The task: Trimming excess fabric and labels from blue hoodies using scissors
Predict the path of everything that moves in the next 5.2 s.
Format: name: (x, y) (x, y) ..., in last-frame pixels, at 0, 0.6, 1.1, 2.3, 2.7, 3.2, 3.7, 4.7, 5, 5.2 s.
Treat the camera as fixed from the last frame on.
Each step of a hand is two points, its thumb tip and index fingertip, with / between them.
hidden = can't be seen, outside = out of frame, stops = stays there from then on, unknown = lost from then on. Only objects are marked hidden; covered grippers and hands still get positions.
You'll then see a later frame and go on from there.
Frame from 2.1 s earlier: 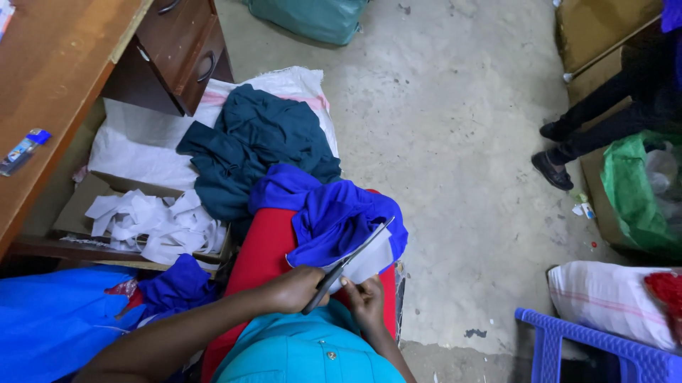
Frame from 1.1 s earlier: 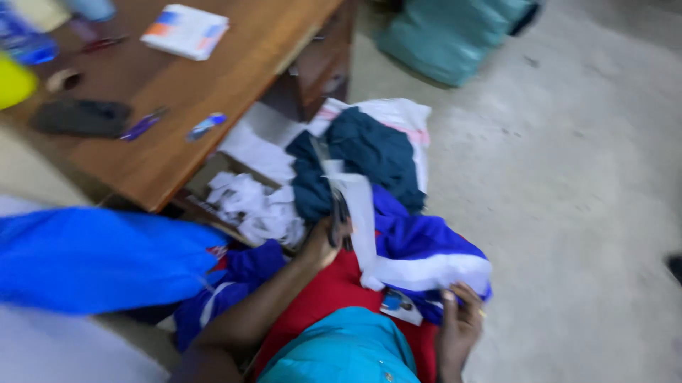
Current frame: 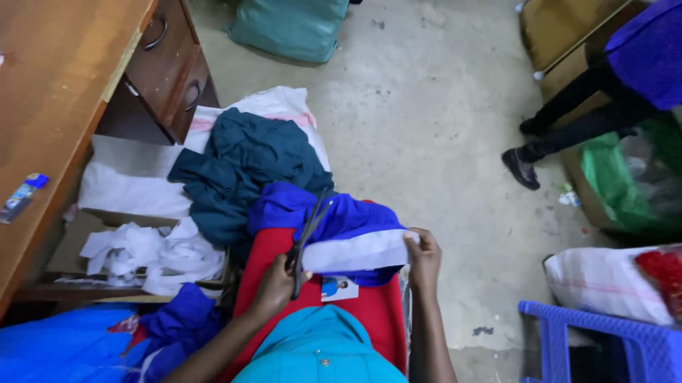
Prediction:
large black-handled scissors: (304, 239) (304, 197) (347, 175) (341, 279) (341, 278) (336, 265) (336, 274) (333, 271) (333, 270) (330, 259)
royal blue hoodie: (336, 226) (339, 227) (340, 224) (326, 210) stops
white backing strip: (357, 252) (357, 241) (385, 249) (379, 215) (367, 216) (348, 223) (355, 230) (352, 228) (354, 227) (348, 227)
left hand: (309, 274)/(297, 265) (319, 220)/(311, 215) (352, 204)/(336, 197) (331, 311)/(325, 305) (334, 308)/(326, 307) (336, 290)/(343, 297) (339, 301)/(336, 309) (340, 293)/(340, 305) (338, 288)/(340, 298) (336, 282)/(336, 286)
right hand: (406, 235)/(407, 232) (398, 278)/(395, 257) (382, 292)/(380, 286) (379, 243)/(372, 238) (364, 252)/(361, 242) (344, 271)/(342, 261) (373, 248)/(372, 243) (355, 237)/(359, 247) (354, 243)/(360, 251) (349, 246)/(352, 256)

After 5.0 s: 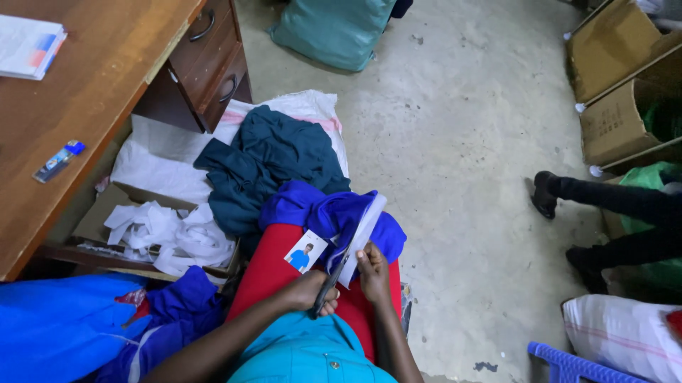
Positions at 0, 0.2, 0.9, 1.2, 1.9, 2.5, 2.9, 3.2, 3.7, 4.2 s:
large black-handled scissors: (335, 277) (333, 265) (319, 216) (321, 234) (246, 188) (312, 209) (327, 205) (313, 205) (281, 202) (253, 207)
royal blue hoodie: (332, 216) (333, 217) (333, 221) (333, 221) (333, 216) (329, 220) (333, 223) (333, 226) (318, 204) (311, 258)
white backing strip: (361, 236) (355, 236) (325, 238) (323, 259) (213, 212) hidden hidden hidden hidden hidden
left hand: (337, 295)/(337, 305) (336, 288)/(336, 293) (331, 239)/(324, 233) (333, 250)/(326, 242) (259, 209)/(255, 210) (322, 244)/(316, 239) (332, 240)/(314, 227) (320, 239)/(317, 230) (296, 227)/(285, 213) (273, 237)/(263, 235)
right hand: (359, 252)/(364, 262) (353, 255)/(355, 265) (348, 259)/(344, 265) (350, 256)/(344, 259) (332, 245)/(334, 247) (300, 272)/(317, 257) (311, 281)/(311, 287) (335, 272)/(364, 238) (310, 257)/(328, 220) (337, 288)/(332, 282)

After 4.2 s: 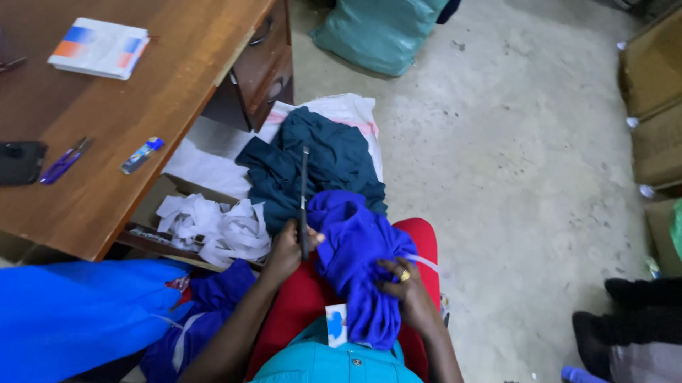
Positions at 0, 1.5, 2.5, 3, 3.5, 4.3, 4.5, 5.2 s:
large black-handled scissors: (304, 207) (376, 252) (267, 229) (110, 250) (209, 223) (112, 154) stops
royal blue hoodie: (357, 261) (359, 260) (339, 248) (210, 319) (215, 292) stops
purple thread snips: (64, 162) (64, 162) (64, 162) (64, 162) (64, 162) (64, 162) (75, 144) (283, 161)
left hand: (322, 237)/(311, 234) (364, 266)/(359, 257) (299, 236)/(296, 212) (192, 335)/(182, 288) (220, 235)/(207, 222) (54, 152)/(68, 168) (45, 143)/(54, 154) (296, 173)/(292, 158)
right hand: (381, 292)/(375, 285) (375, 286)/(371, 281) (366, 277)/(376, 245) (278, 354)/(242, 323) (302, 306)/(290, 294) (337, 277)/(328, 270) (334, 277)/(327, 270) (341, 255)/(337, 257)

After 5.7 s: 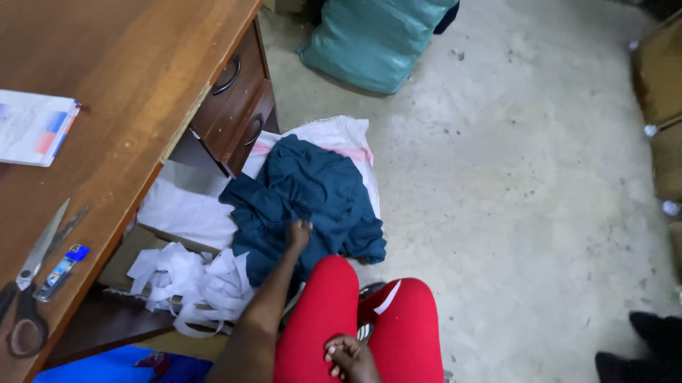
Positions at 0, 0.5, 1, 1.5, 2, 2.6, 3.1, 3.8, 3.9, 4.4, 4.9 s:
purple thread snips: (303, 224) (291, 285) outside outside outside outside outside outside outside outside outside
dark teal hoodie with white lettering: (304, 207) (299, 219) (288, 288) outside outside outside outside outside outside outside outside
left hand: (314, 219)/(312, 224) (322, 279)/(325, 281) (151, 358)/(183, 291) outside outside outside outside outside outside outside outside
right hand: (330, 346)/(326, 347) (366, 306)/(353, 285) (370, 273)/(369, 264) outside/(503, 379) outside/(493, 365) outside outside outside outside outside outside

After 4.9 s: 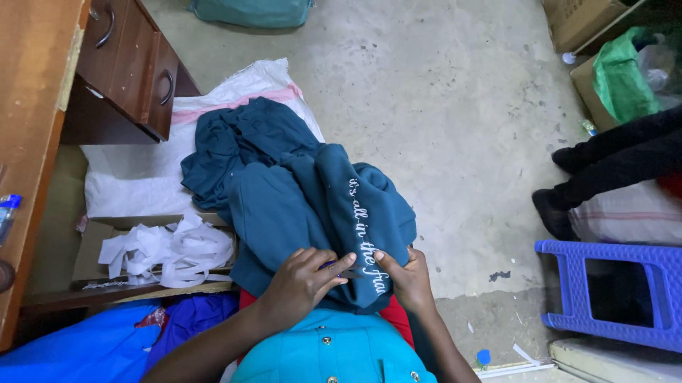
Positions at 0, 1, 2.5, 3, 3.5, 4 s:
left hand: (343, 285)/(354, 255) (347, 282)/(356, 253) (345, 279)/(352, 260) (346, 273)/(352, 255) (342, 264)/(344, 240) (350, 269)/(353, 247)
right hand: (378, 252)/(374, 240) (375, 251)/(371, 243) (374, 252)/(369, 239) (373, 252)/(367, 243) (378, 262)/(370, 251) (412, 247)/(377, 227)

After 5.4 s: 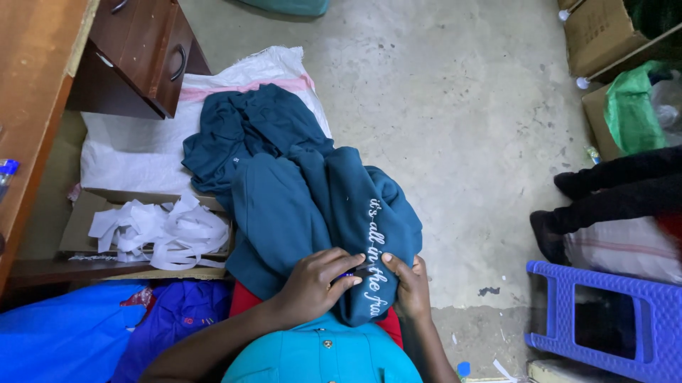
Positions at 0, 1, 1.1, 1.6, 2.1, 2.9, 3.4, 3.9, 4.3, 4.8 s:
purple thread snips: (350, 273) (341, 263) (342, 266) (345, 273) (347, 270) (347, 271) (352, 266) (352, 265) (353, 265) (338, 259)
left hand: (358, 278)/(363, 257) (355, 268)/(359, 246) (357, 271)/(360, 248) (360, 276)/(362, 250) (360, 272)/(362, 251) (360, 274)/(362, 251) (359, 270)/(362, 252) (358, 271)/(358, 251) (356, 271)/(359, 252) (351, 264)/(351, 240)
right hand: (385, 255)/(381, 238) (385, 258)/(381, 241) (384, 259)/(379, 241) (379, 261)/(391, 243) (378, 260)/(392, 244) (378, 258)/(391, 242) (377, 259)/(390, 241) (375, 259)/(389, 246) (375, 260)/(389, 250) (377, 259)/(389, 235)

